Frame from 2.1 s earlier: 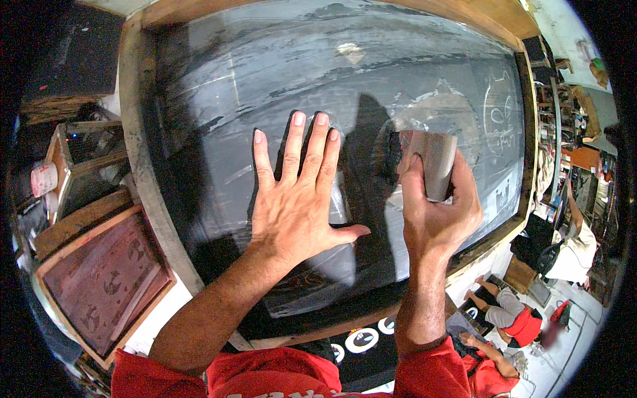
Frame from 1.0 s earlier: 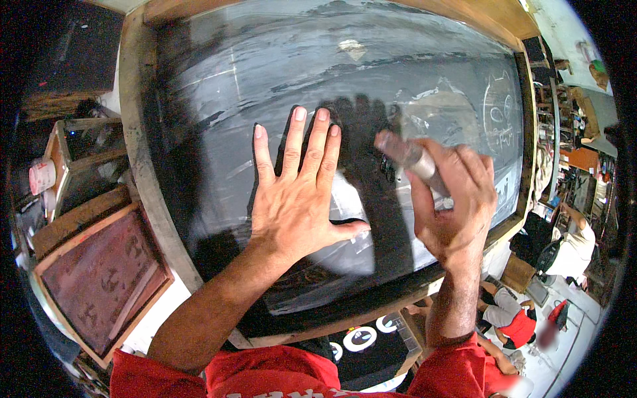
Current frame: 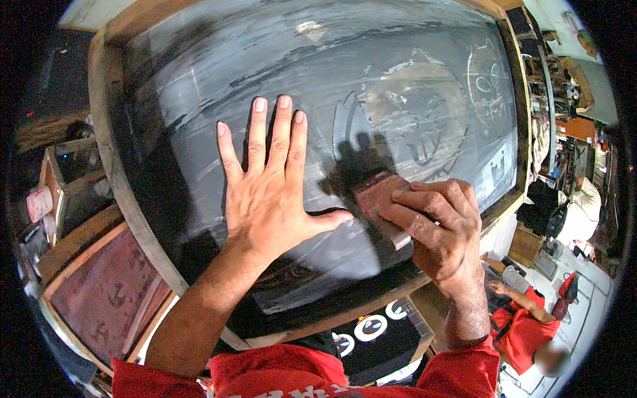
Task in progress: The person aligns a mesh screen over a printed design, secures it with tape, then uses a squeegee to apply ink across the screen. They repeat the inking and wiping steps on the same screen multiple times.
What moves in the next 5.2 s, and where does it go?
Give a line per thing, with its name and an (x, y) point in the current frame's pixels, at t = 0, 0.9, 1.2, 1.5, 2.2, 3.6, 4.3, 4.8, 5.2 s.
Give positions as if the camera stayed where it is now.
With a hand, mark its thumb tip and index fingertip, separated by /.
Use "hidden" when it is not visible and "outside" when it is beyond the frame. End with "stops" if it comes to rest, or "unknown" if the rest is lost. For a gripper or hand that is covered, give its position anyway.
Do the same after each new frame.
small ink-stained squeegee: (385, 206) (396, 221) (398, 230) (393, 195) (409, 108) (380, 106) (394, 206) (408, 237) (405, 244)
right hand: (411, 231)/(391, 209) (412, 251)/(399, 225) (411, 263)/(400, 235) (416, 224)/(404, 193) (404, 118)/(418, 88) (386, 122)/(382, 85) (416, 236)/(398, 204) (421, 269)/(410, 246) (415, 273)/(410, 254)

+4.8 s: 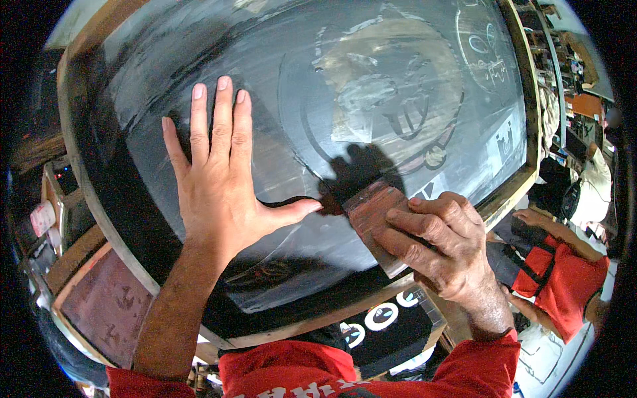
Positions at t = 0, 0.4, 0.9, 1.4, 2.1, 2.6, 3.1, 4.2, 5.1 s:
wood-framed gray mesh printing screen: (299, 114) (299, 114) (299, 114) (319, 106) (325, 112) (324, 111) (325, 98) hidden hidden
small ink-stained squeegee: (381, 223) (380, 231) (436, 249) (454, 255) (458, 253) (458, 257) (468, 277) hidden (100, 2)
left hand: (297, 205)/(239, 90) (305, 209)/(237, 92) (214, 134)/(212, 93) outside outside outside outside unknown
right hand: (401, 263)/(382, 234) (396, 267)/(385, 244) (425, 265)/(453, 257) (447, 263)/(460, 258) (451, 263)/(460, 259) (453, 266)/(463, 261) (461, 288)/(466, 270) unknown

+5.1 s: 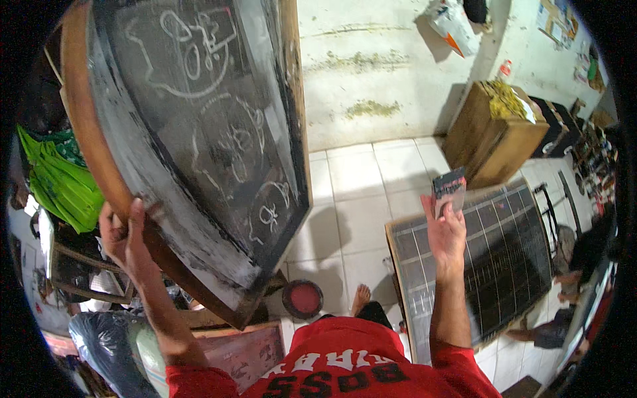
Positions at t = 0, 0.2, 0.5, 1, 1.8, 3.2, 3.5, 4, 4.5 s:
wood-framed gray mesh printing screen: (204, 149) (206, 120) (221, 105) (244, 96) (277, 134) (371, 296) (379, 284) (373, 272) (393, 272)
small ink-stained squeegee: (449, 193) (416, 146) (356, 80) (274, 1) (214, 66) (283, 287) (297, 298) (308, 297) (308, 297)
left hand: (134, 203)/(121, 195) (154, 181)/(139, 173) (190, 161)/(174, 155) (239, 156)/(215, 150) (321, 175)/(303, 180) (370, 251)/(384, 260) (397, 259)/(412, 264) (392, 260)/(402, 263) (430, 250)/(441, 255)
right hand: (449, 208)/(448, 192) (423, 166)/(421, 155) (370, 96)/(367, 93) (269, 3)/outside (228, 72)/(223, 69) (289, 275)/(282, 278) (299, 294)/(293, 298) (312, 303)/(311, 304) (321, 297)/(320, 300)

